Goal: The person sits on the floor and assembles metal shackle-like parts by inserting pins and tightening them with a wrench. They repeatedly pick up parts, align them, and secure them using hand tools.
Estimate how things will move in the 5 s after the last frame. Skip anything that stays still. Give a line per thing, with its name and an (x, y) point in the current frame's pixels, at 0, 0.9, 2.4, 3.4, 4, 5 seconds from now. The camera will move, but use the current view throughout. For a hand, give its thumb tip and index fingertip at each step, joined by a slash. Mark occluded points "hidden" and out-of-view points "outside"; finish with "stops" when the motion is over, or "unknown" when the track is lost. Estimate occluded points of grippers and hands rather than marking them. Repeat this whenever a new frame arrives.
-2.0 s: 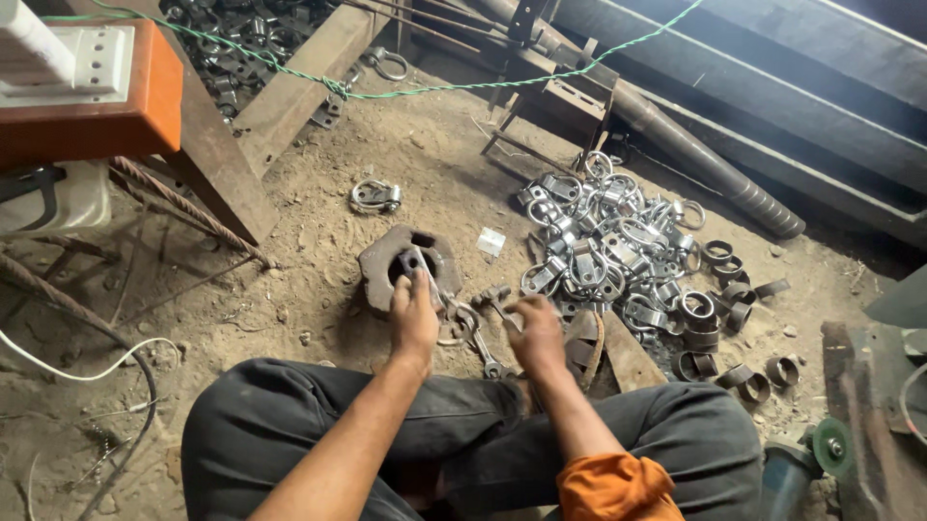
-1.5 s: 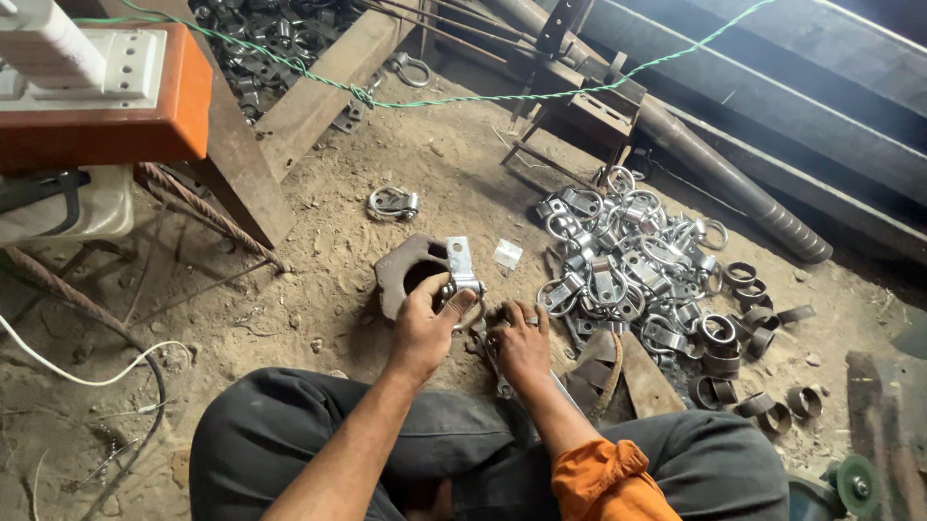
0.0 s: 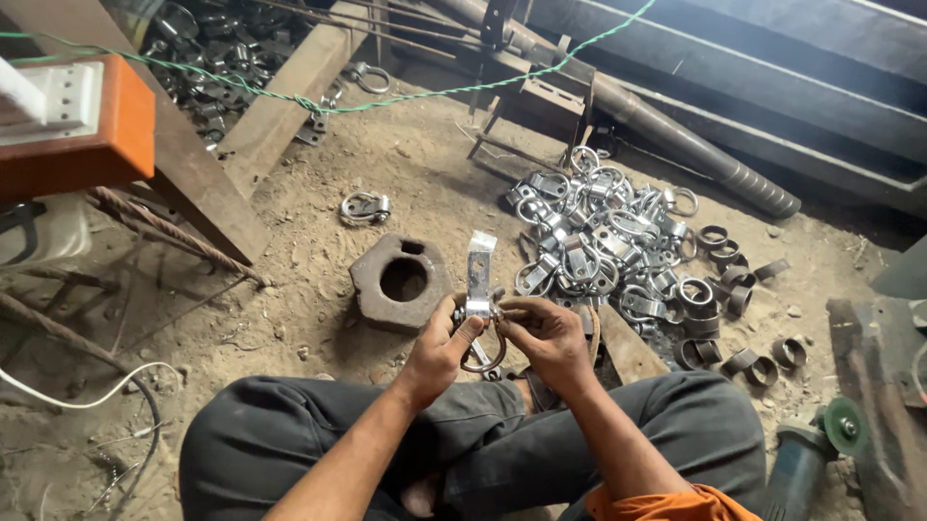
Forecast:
steel shackle with bracket and bolt: (479, 307) (479, 299) (477, 302) (482, 354) (440, 305) (438, 325)
left hand: (479, 316)/(481, 300) (480, 310)/(483, 294) (478, 313)/(476, 293) (498, 306)/(511, 323) (512, 306)/(508, 317) (425, 291)/(440, 296)
right hand: (503, 326)/(502, 308) (509, 306)/(504, 299) (499, 314)/(495, 312) (496, 349)/(489, 334) (464, 346)/(463, 341) (461, 343)/(463, 363)

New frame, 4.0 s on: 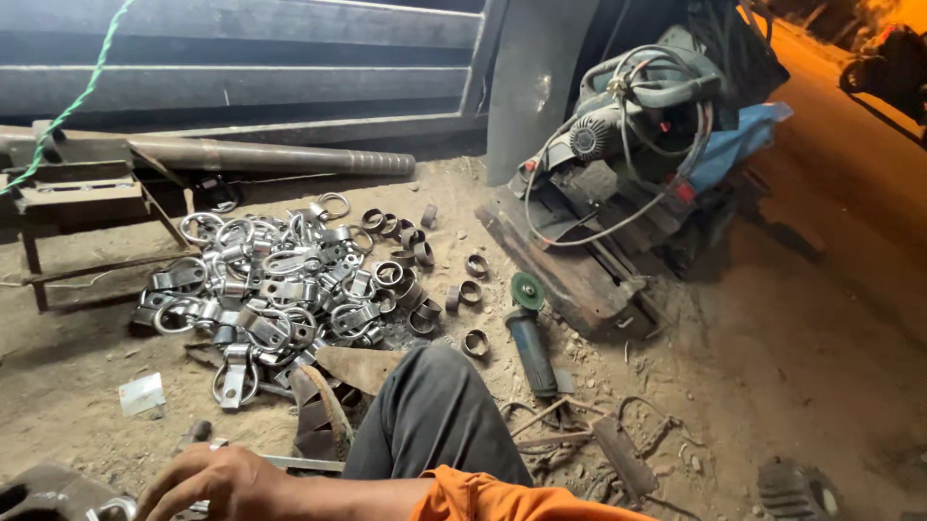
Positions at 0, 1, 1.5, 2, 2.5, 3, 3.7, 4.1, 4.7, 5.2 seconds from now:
steel shackle with bracket and bolt: (113, 511) outside outside outside outside outside outside outside outside outside
long steel wrench: hidden hidden hidden (210, 502) (206, 506) (211, 508) outside outside outside outside
open-ended steel wrench: hidden hidden hidden hidden hidden hidden (184, 475) outside outside outside
left hand: (227, 420)/(238, 429) outside outside/(81, 520) outside outside outside outside outside outside outside
right hand: outside outside outside (255, 508)/(263, 499) (247, 506)/(252, 491) (246, 502)/(252, 488) (190, 510)/(192, 509) outside outside outside

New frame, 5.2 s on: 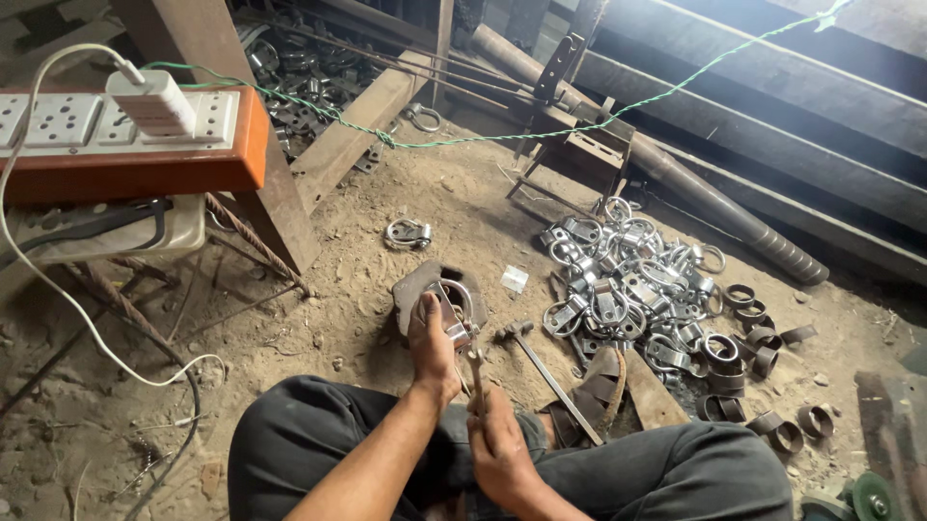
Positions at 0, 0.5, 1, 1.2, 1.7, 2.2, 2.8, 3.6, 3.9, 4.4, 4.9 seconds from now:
steel shackle with bracket and bolt: (452, 314) (467, 310) (465, 309) (460, 315) (460, 316) (462, 321) (470, 326) (481, 337) (489, 352) (470, 327) (481, 343)
long steel wrench: (463, 382) (471, 394) (474, 388) (475, 390) (469, 400) (464, 406) (468, 416) (459, 425) (444, 434) (464, 411) (450, 428)
open-ended steel wrench: (478, 386) (520, 365) (505, 373) (513, 374) (500, 381) (510, 359) (499, 368) (522, 376) (517, 384) (504, 375) (515, 381)
left hand: (425, 295)/(439, 290) (441, 286)/(463, 287) (437, 285)/(461, 292) (432, 286)/(455, 294) (437, 286)/(454, 299) (446, 289)/(461, 308) (456, 291)/(468, 305) (479, 299)/(492, 310) (495, 312)/(511, 328) (468, 298)/(473, 308) (483, 304)/(490, 319)
right hand: (476, 422)/(473, 405) (499, 387)/(506, 385) (485, 400)/(488, 389) (493, 398)/(493, 386) (483, 406)/(488, 400) (521, 368)/(511, 373) (504, 379)/(504, 400) (525, 383)/(543, 394) (521, 389)/(540, 398) (512, 389)/(514, 420) (513, 383)/(529, 401)

